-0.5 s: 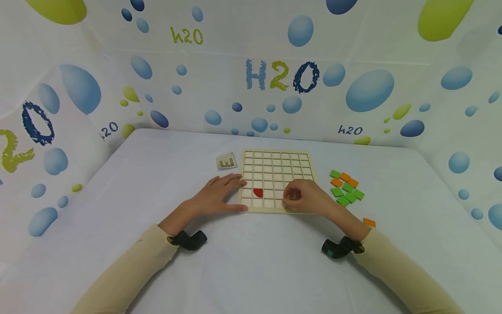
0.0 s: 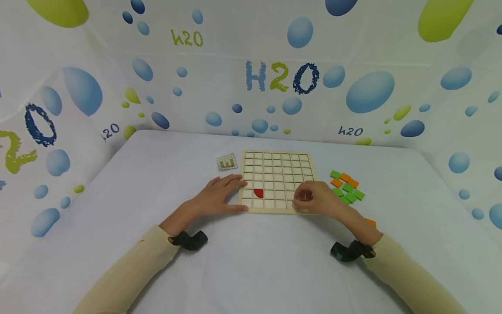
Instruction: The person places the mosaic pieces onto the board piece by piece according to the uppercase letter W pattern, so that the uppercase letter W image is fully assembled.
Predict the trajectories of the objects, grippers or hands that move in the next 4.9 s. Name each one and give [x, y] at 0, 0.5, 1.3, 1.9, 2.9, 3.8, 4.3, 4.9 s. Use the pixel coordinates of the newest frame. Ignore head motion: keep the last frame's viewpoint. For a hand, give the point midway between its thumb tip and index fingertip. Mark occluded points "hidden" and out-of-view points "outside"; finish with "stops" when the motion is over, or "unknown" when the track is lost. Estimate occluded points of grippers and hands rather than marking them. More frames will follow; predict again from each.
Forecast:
green square mosaic tile: [331, 204] [331, 204] [331, 204] [331, 208] [332, 197] [321, 194] [314, 194] [305, 192]
right hand: [289, 202] [297, 202] [312, 202] [319, 202] [324, 200] [313, 197] [306, 197] [296, 195]

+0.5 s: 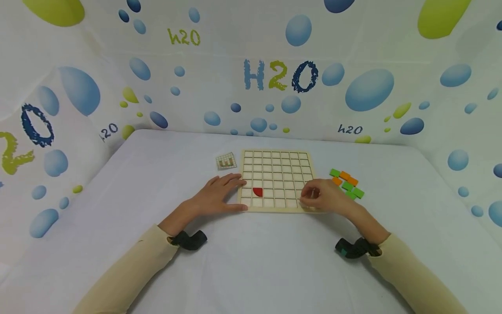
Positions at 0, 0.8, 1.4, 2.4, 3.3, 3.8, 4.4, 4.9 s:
green square mosaic tile: [330, 204] [330, 204] [330, 207] [331, 197] [320, 193] [313, 193] [304, 191] [296, 190]
right hand: [296, 201] [311, 201] [319, 201] [323, 199] [312, 196] [306, 196] [295, 195] [288, 192]

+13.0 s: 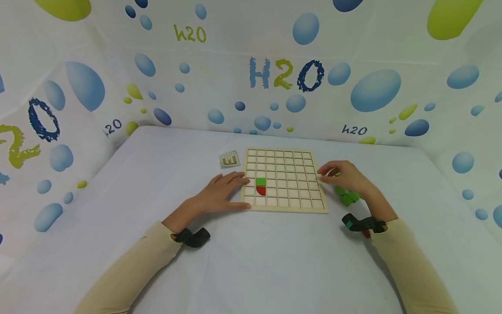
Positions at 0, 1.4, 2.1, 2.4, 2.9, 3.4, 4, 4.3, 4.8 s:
orange square mosaic tile: hidden [337, 182] [335, 181] [335, 181] [335, 180] [331, 180] [324, 180] [320, 179] [313, 178]
right hand: [313, 176] [332, 180] [327, 182] [327, 181] [326, 181] [323, 181] [315, 180] [312, 179] [305, 179]

